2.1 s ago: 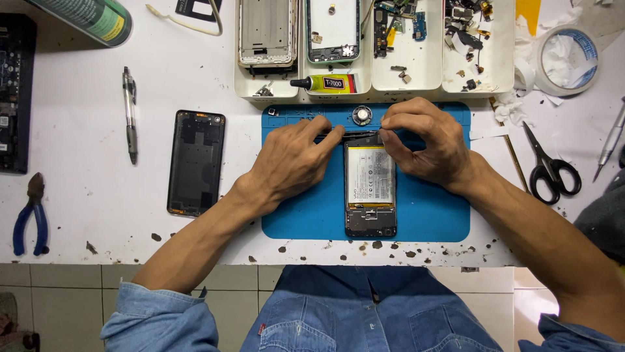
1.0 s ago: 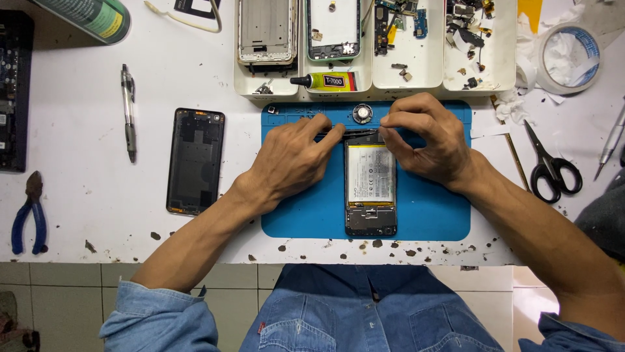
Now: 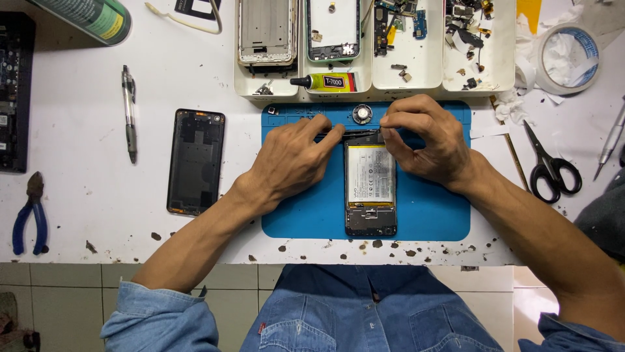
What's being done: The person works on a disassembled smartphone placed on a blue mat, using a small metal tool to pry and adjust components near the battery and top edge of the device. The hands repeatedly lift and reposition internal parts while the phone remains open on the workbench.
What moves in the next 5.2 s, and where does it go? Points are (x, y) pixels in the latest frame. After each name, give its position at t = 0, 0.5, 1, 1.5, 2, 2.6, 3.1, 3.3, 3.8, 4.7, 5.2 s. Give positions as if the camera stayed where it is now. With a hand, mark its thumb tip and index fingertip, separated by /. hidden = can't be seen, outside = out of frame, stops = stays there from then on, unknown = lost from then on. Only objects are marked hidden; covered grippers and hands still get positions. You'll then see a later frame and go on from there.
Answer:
right hand: (384, 122)/(380, 118) (383, 126)/(385, 120) (380, 125)/(384, 121) (381, 125)/(384, 121) (384, 124)/(384, 119) (382, 124)/(384, 120) (381, 125)/(383, 119) (382, 124)/(382, 119) (383, 124)/(382, 120) (381, 124)/(392, 116) (380, 125)/(389, 118)

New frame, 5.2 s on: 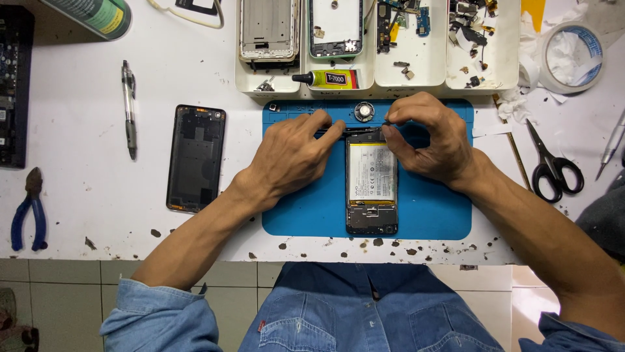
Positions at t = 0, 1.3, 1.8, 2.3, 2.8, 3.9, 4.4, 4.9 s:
right hand: (382, 123)/(392, 115) (384, 124)/(390, 116) (386, 122)/(393, 116) (387, 119)/(390, 116) (387, 119)/(392, 114) (389, 119)/(392, 111) (386, 117)/(388, 110) (391, 114)/(393, 104)

